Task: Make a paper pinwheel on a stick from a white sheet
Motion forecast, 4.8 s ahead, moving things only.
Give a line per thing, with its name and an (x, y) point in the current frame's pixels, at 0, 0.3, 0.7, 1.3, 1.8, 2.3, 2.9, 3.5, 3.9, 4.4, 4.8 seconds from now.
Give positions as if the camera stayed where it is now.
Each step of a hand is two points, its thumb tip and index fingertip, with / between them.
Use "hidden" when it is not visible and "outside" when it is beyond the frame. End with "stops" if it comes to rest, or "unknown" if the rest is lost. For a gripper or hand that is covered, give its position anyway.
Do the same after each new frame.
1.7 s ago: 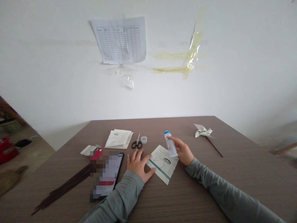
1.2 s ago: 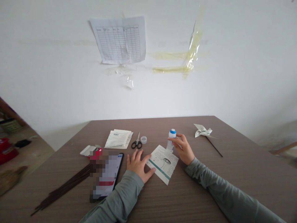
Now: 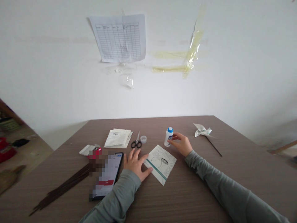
glue bottle with blue tip: (169, 137) (158, 130) (150, 131) stops
white paper square with green stripe: (161, 164) (156, 162) (154, 162) (154, 162) (158, 161) (162, 161) stops
left hand: (148, 169)/(147, 155) (144, 167)/(143, 155) (141, 166)/(141, 154) (142, 166)/(141, 154) (145, 166)/(144, 154) (151, 165)/(150, 154) (151, 166)/(153, 156) (153, 168)/(156, 158) stops
right hand: (167, 140)/(168, 136) (156, 133)/(158, 130) (148, 135)/(148, 132) (149, 136)/(148, 131) (161, 142)/(159, 135) (167, 160)/(166, 160) (167, 161)/(167, 163) (166, 170)/(167, 168) (166, 174)/(167, 168) stops

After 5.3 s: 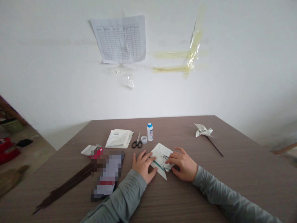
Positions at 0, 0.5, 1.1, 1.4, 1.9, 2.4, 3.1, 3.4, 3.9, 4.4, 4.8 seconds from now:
right hand: (171, 167)/(164, 166) (167, 163)/(164, 161) (167, 159)/(164, 162) (167, 159)/(165, 163) stops

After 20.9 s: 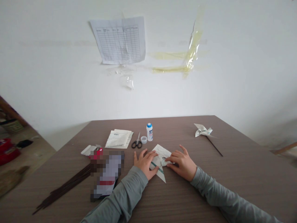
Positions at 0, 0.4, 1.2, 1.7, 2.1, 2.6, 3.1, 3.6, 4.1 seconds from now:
left hand: (154, 169)/(157, 156) (151, 167)/(155, 156) (153, 162)/(155, 153) (155, 169)/(159, 157) (155, 170)/(159, 159) (155, 170)/(159, 160) (154, 171)/(158, 159) (155, 171)/(157, 158) (148, 169)/(150, 157)
right hand: (167, 162)/(163, 162) (168, 158)/(163, 158) (168, 163)/(162, 164) (167, 161)/(159, 160) (166, 160)/(159, 159) (165, 159)/(162, 158) (166, 159)/(163, 158) (166, 159)/(163, 157) (163, 146)/(156, 142)

